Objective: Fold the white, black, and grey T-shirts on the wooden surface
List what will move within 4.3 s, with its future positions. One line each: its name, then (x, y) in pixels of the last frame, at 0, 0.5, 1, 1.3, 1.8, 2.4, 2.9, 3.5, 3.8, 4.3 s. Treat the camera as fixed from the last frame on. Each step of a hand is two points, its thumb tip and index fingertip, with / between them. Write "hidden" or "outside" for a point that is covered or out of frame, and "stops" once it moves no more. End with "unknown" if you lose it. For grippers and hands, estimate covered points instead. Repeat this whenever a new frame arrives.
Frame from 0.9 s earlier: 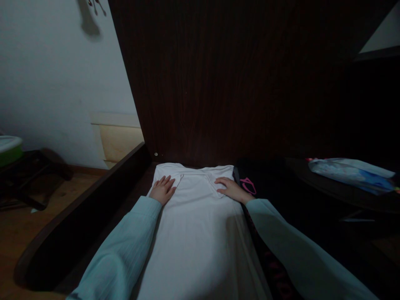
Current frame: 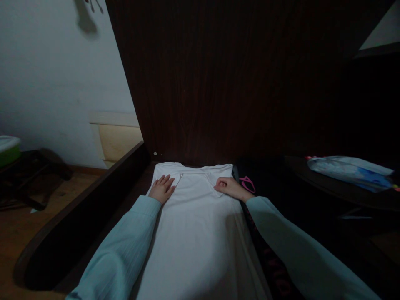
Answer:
right hand: (215, 188)/(218, 190) (215, 189)/(220, 190) (221, 192)/(222, 192) (217, 186)/(220, 188) (218, 195)/(216, 191) (219, 188)/(216, 188) (213, 190)/(209, 187) (213, 188)/(208, 183) stops

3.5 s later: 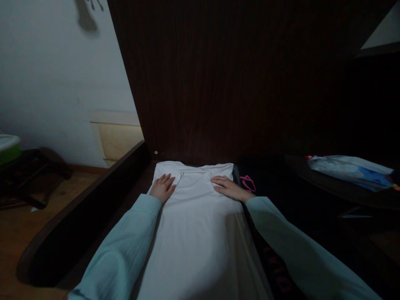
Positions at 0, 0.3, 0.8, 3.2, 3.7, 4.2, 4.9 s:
white T-shirt: (199, 230) (199, 230) (199, 230) (191, 263) (185, 295) (187, 241) (189, 221)
right hand: (213, 189)/(208, 183) (213, 187)/(208, 182) (213, 188)/(208, 182) outside outside outside (250, 204)/(255, 208)

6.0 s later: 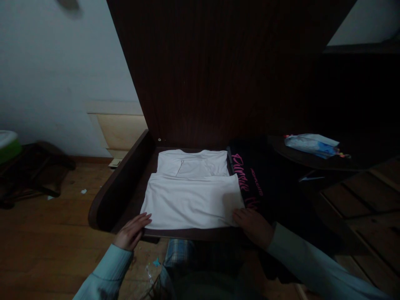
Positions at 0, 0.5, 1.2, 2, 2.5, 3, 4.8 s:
white T-shirt: (192, 192) (186, 216) (187, 192) (185, 194) (185, 194) (184, 196) (184, 158)
left hand: (141, 228)/(151, 222) (104, 254)/(118, 243) (141, 173)/(143, 169) (133, 223)/(130, 221) (129, 217)/(128, 220) unknown
right hand: (245, 224)/(233, 220) (261, 233)/(250, 236) (230, 168)/(225, 167) (235, 211)/(236, 209) (236, 205)/(240, 206) (240, 194)/(241, 198) (244, 133)/(242, 126)

